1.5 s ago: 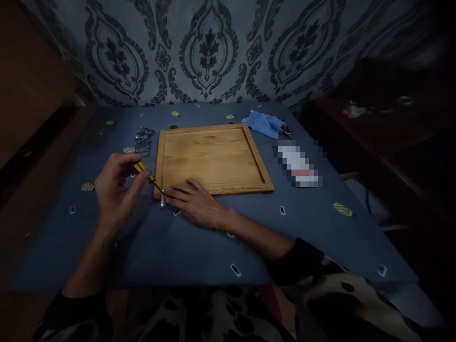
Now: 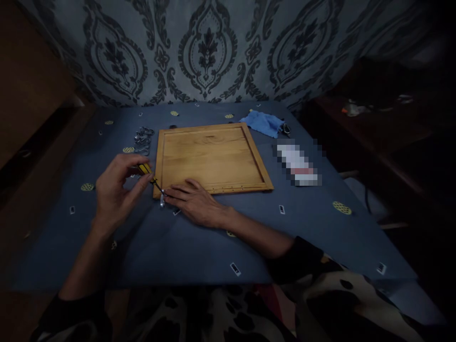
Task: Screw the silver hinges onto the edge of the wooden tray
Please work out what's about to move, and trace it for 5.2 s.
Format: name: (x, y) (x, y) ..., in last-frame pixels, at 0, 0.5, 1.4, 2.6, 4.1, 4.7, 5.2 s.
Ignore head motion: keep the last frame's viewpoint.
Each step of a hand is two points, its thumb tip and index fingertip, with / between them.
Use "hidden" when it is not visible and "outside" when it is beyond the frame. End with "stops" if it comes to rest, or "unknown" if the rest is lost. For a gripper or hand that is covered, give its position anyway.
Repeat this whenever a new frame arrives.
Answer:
left hand: (152, 172)/(150, 162) (152, 171)/(141, 157) (149, 170)/(144, 160) (153, 172)/(150, 162) (151, 173)/(148, 162) (155, 175)/(154, 164) (149, 173)/(147, 161)

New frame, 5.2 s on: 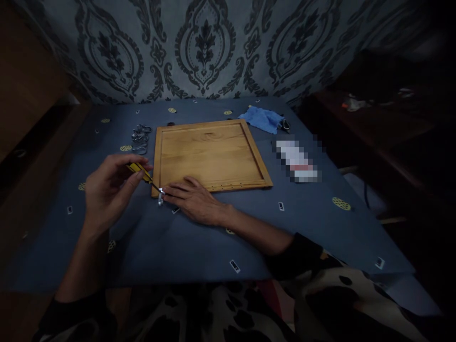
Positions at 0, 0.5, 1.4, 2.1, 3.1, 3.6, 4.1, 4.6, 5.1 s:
left hand: (146, 171)/(143, 159) (148, 173)/(146, 161) (149, 172)/(149, 163) (147, 172)/(145, 163) (149, 173)/(149, 165) (151, 174)/(150, 160) (152, 175)/(149, 164) (151, 172)/(149, 165) (141, 157)/(150, 180)

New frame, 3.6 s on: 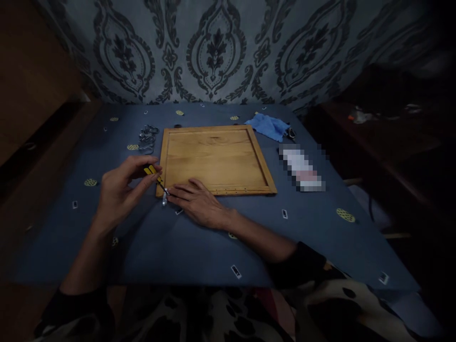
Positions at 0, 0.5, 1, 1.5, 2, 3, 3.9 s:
left hand: (159, 174)/(159, 161) (160, 175)/(159, 164) (160, 172)/(159, 165) (155, 157)/(159, 180) (160, 150)/(155, 183) (163, 151)/(162, 175) (165, 167)/(166, 167)

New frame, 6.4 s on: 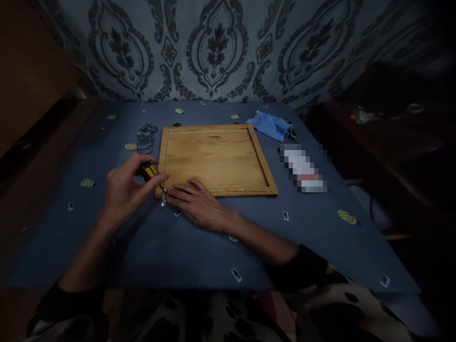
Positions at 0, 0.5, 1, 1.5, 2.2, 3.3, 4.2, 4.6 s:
yellow and black screwdriver: (155, 177) (158, 178) (156, 178) (157, 177) (157, 178) (158, 180) (153, 174) (145, 171)
left hand: (166, 172)/(159, 165) (168, 174)/(166, 161) (163, 174)/(164, 166) (165, 174)/(163, 168) (165, 166)/(165, 168) (168, 153)/(157, 177) (163, 169)/(162, 176) (153, 162)/(157, 169)
right hand: (181, 207)/(162, 200) (181, 207)/(163, 201) (180, 206)/(161, 200) (180, 207)/(163, 201) (180, 207)/(163, 201) (179, 207)/(164, 201) (180, 207)/(164, 200) (177, 196)/(164, 190)

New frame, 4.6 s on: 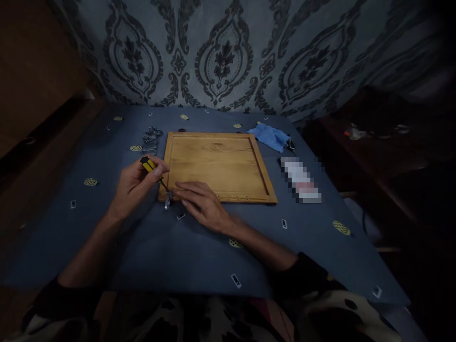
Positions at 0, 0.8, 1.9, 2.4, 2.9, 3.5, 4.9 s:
yellow and black screwdriver: (155, 173) (178, 170) (169, 177) (164, 180) (164, 181) (162, 178) hidden
left hand: (164, 165)/(165, 172) (176, 212)/(173, 181) (171, 207)/(171, 193) stops
right hand: (181, 200)/(169, 193) (167, 169)/(176, 173) (161, 180)/(177, 182) (154, 181)/(173, 185) (147, 178)/(167, 183) (144, 177)/(156, 181) (115, 151)/(126, 179)

